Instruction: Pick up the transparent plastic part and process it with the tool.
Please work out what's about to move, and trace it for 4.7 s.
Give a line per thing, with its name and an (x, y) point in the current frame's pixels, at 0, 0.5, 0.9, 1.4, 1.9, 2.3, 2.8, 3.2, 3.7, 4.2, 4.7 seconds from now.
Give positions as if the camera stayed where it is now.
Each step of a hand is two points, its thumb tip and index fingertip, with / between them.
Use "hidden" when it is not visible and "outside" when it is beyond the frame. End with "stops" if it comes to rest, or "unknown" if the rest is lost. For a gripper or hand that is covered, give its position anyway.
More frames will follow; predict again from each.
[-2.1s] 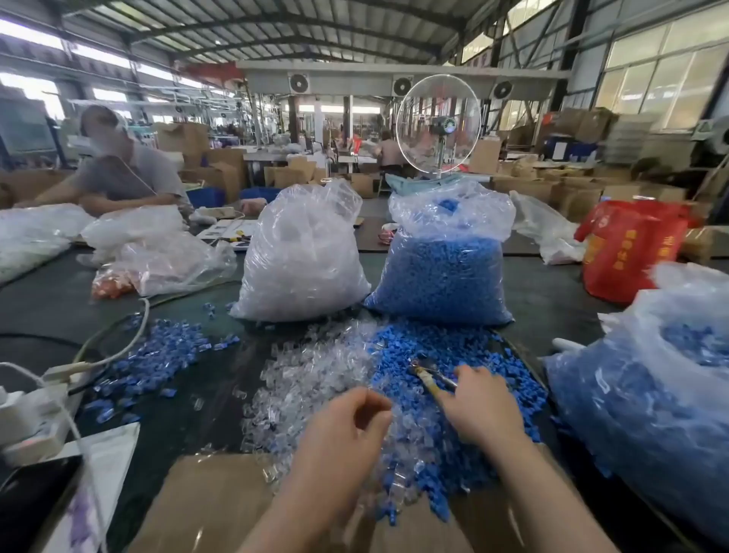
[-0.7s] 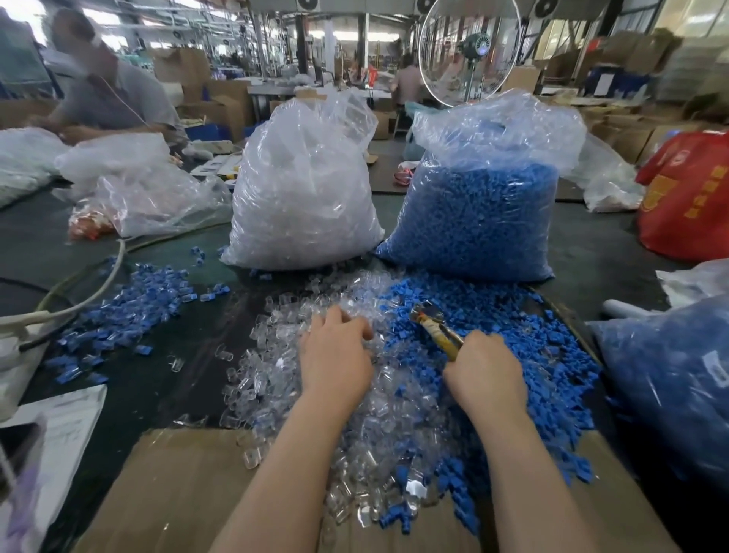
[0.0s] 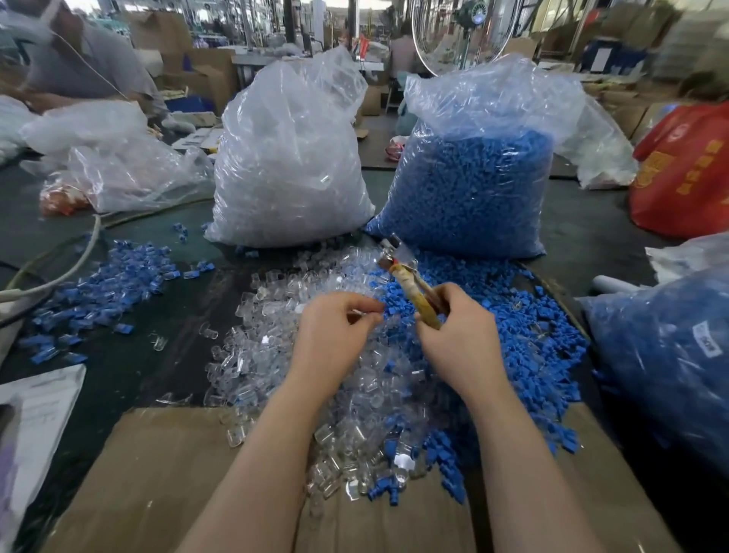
yellow-handled pliers: (409, 282) (396, 282) (405, 271) (433, 260) (436, 256) (421, 258) (425, 257) (415, 260) (409, 273) (400, 298) (415, 266)
transparent plastic part: (367, 314) (383, 309) (392, 306) (392, 309) (392, 298) (392, 298) (399, 290) (391, 289) (376, 283) (360, 273) (377, 288)
left hand: (381, 311)/(388, 303) (389, 312)/(396, 306) (391, 315)/(402, 300) (393, 316)/(397, 296) (394, 311)/(392, 291) (393, 302)/(386, 291) (404, 298)/(402, 285) (392, 296)/(391, 287) (374, 286)/(373, 280) (357, 278)/(360, 273) (378, 293)/(375, 287)
right hand: (416, 315)/(423, 307) (390, 312)/(398, 316) (396, 309)/(394, 300) (404, 298)/(409, 299) (407, 291)/(409, 293) (401, 295)/(408, 300) (407, 294)/(409, 294) (404, 297)/(399, 296) (397, 313)/(406, 313) (398, 340)/(412, 329) (400, 302)/(409, 310)

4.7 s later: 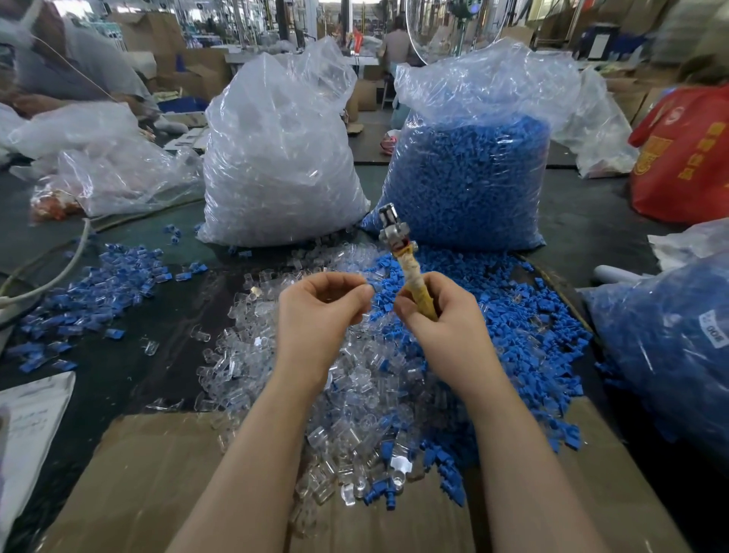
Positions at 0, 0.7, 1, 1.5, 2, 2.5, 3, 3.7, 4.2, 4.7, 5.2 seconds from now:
yellow-handled pliers: (408, 261) (413, 257) (414, 256) (422, 253) (414, 254) (412, 255) (398, 291) (395, 298) (392, 300) (415, 288) (433, 293)
transparent plastic part: (369, 285) (386, 293) (387, 294) (383, 293) (384, 284) (380, 280) (351, 262) (350, 266) (350, 269) hidden hidden
left hand: (370, 290)/(366, 284) (390, 305)/(389, 288) (391, 305)/(388, 287) (390, 302)/(392, 276) (385, 294)/(386, 277) (384, 293)/(381, 275) (352, 272)/(345, 260) (351, 274)/(342, 258) (351, 278)/(346, 261) (202, 281)/(206, 275) (155, 321)/(131, 310)
right hand: (393, 299)/(403, 307) (396, 293)/(400, 302) (397, 291)/(400, 302) (402, 287)/(402, 302) (399, 289)/(403, 304) (397, 292)/(395, 300) (397, 337)/(403, 325) (398, 338)/(407, 323) (416, 343)/(410, 331) (419, 313)/(430, 304) (447, 314)/(460, 318)

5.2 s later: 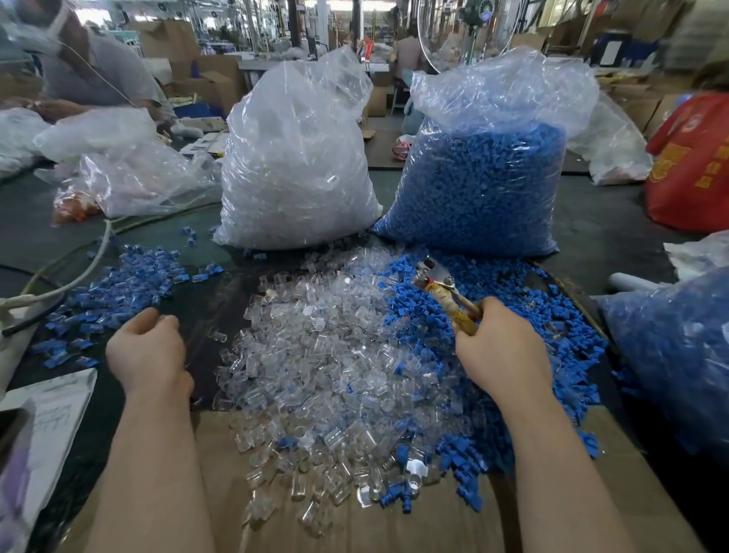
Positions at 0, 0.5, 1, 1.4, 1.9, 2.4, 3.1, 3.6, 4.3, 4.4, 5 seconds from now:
yellow-handled pliers: (445, 298) (452, 305) (451, 315) (450, 316) (442, 287) (445, 265) (439, 260) (430, 262) (424, 264) (421, 266) (422, 282)
transparent plastic part: hidden hidden hidden (288, 304) (383, 301) (390, 294) (390, 289) (401, 292) (399, 291) (398, 292) (379, 275)
left hand: (171, 321)/(148, 310) (177, 353)/(167, 343) (190, 334)/(184, 327) (284, 302)/(286, 294) (391, 311)/(381, 296) (391, 303)/(394, 285) (389, 296)/(396, 283) (398, 299)/(402, 287) (405, 303)/(401, 283) (403, 305)/(401, 283) (383, 286)/(376, 269)
right hand: (458, 319)/(472, 324) (471, 334)/(485, 327) (473, 342)/(490, 330) (468, 341)/(483, 334) (445, 314)/(450, 319) (419, 304)/(417, 301) (416, 294)/(423, 307) (412, 295)/(422, 309) (412, 300)/(412, 305) (411, 301)/(411, 306) (413, 323)/(418, 321)

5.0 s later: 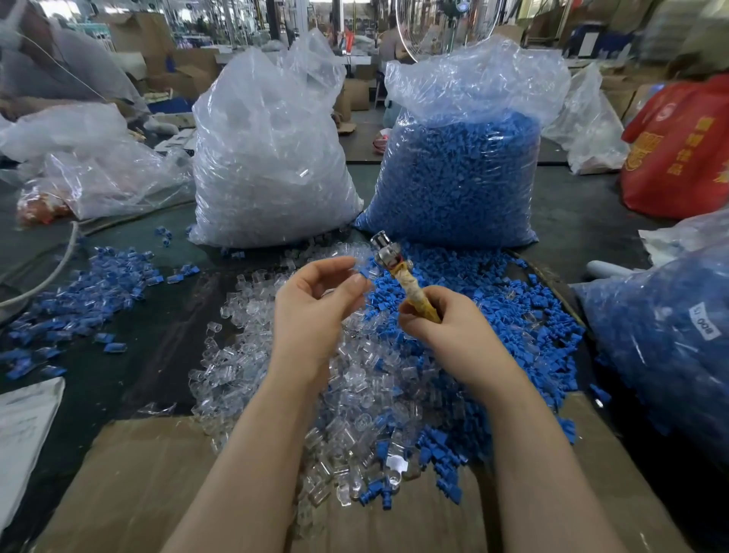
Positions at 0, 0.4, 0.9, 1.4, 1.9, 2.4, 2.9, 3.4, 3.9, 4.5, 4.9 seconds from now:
yellow-handled pliers: (403, 275) (390, 294) (388, 297) (382, 302) (423, 299) (423, 302) (417, 311) (421, 256) (410, 257) (425, 251) (440, 245)
transparent plastic part: (359, 269) (344, 260) (347, 270) (341, 273) hidden hidden hidden hidden hidden hidden hidden
transparent plastic part: hidden hidden hidden hidden hidden hidden (242, 302) (382, 292) (388, 289) (379, 285) (378, 282)
left hand: (364, 280)/(356, 263) (349, 274)/(341, 250) (349, 277)/(338, 253) (343, 286)/(343, 261) (158, 307)/(166, 303) (204, 318)/(197, 306) (241, 301)/(242, 298) (384, 304)/(383, 292) (392, 301)/(391, 288) (385, 306)/(386, 283) (382, 300)/(382, 280)
right hand: (395, 317)/(400, 314) (389, 332)/(402, 325) (403, 337)/(399, 327) (403, 337)/(401, 333) (444, 321)/(451, 322) (444, 327)/(456, 326) (435, 331)/(446, 324) (403, 292)/(413, 301) (398, 297)/(389, 292) (392, 290)/(395, 291) (400, 281)/(403, 281)

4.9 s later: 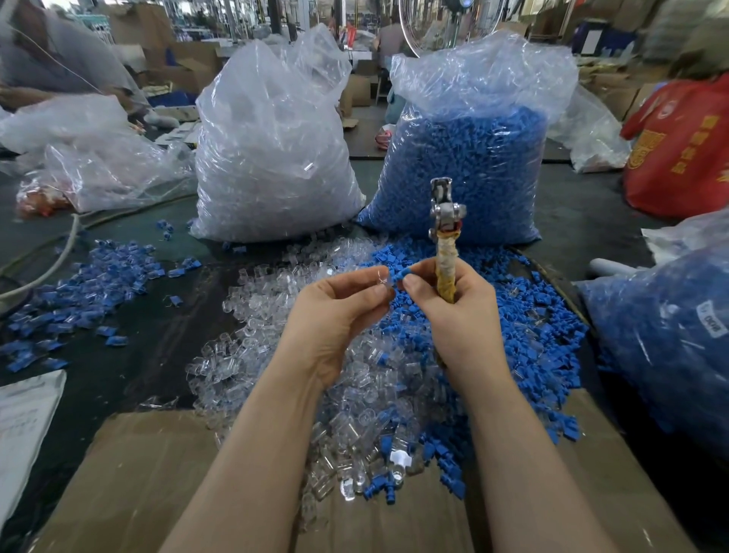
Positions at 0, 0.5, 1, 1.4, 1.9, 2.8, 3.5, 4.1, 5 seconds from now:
yellow-handled pliers: (447, 241) (425, 245) (416, 247) (419, 247) (407, 278) (394, 291) (414, 253) (418, 256) (396, 293)
transparent plastic part: (384, 277) (386, 273) (383, 271) (384, 275) (360, 261) (356, 261) (387, 279) (383, 274) (354, 263)
left hand: (388, 295)/(388, 275) (392, 290)/(388, 273) (389, 286)/(388, 270) (390, 287)/(386, 270) (364, 273)/(353, 253) (358, 272)/(351, 247) (387, 288)/(388, 271) (385, 284)/(383, 268) (358, 274)/(348, 257)
right hand: (406, 277)/(409, 276) (396, 279)/(404, 288) (397, 283)/(398, 285) (398, 279)/(398, 291) (397, 322)/(400, 315) (395, 332)/(401, 322) (395, 283)/(404, 295) (397, 286)/(404, 298) (400, 334)/(401, 327)

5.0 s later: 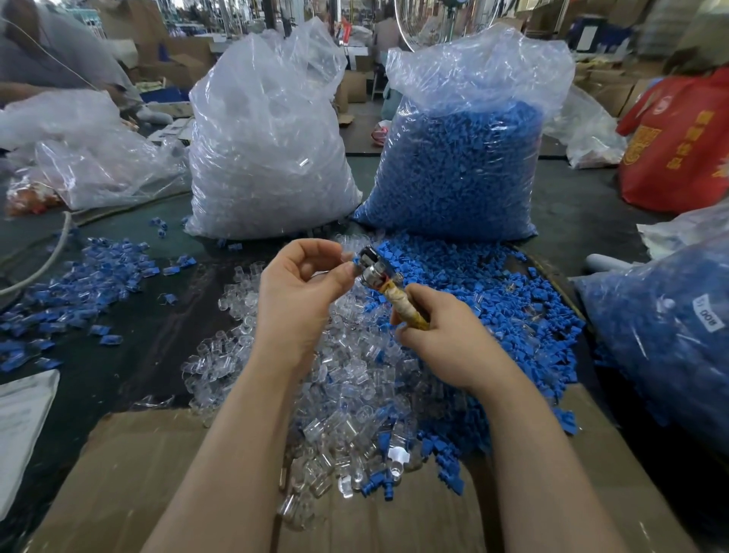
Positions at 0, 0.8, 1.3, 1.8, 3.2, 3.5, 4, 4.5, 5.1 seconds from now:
yellow-handled pliers: (393, 290) (416, 288) (432, 296) (425, 305) (442, 297) (443, 261) (417, 249) (411, 251) (411, 252)
transparent plastic part: (351, 259) (184, 282) hidden hidden hidden hidden hidden hidden hidden
transparent plastic part: hidden hidden hidden (296, 314) (366, 288) (371, 291) (379, 291) stops
left hand: (355, 270)/(345, 253) (179, 277)/(187, 275) (210, 283)/(211, 280) (299, 316)/(294, 304) (382, 310)/(365, 293) (392, 307)/(365, 293) (394, 309)/(373, 291) (397, 304)/(382, 290) (396, 301)/(386, 285)
right hand: (398, 330)/(399, 324) (422, 300)/(424, 296) (455, 325)/(465, 325) (449, 327)/(460, 324) (461, 320)/(471, 322) (434, 288)/(443, 295) (391, 280)/(397, 291) stops

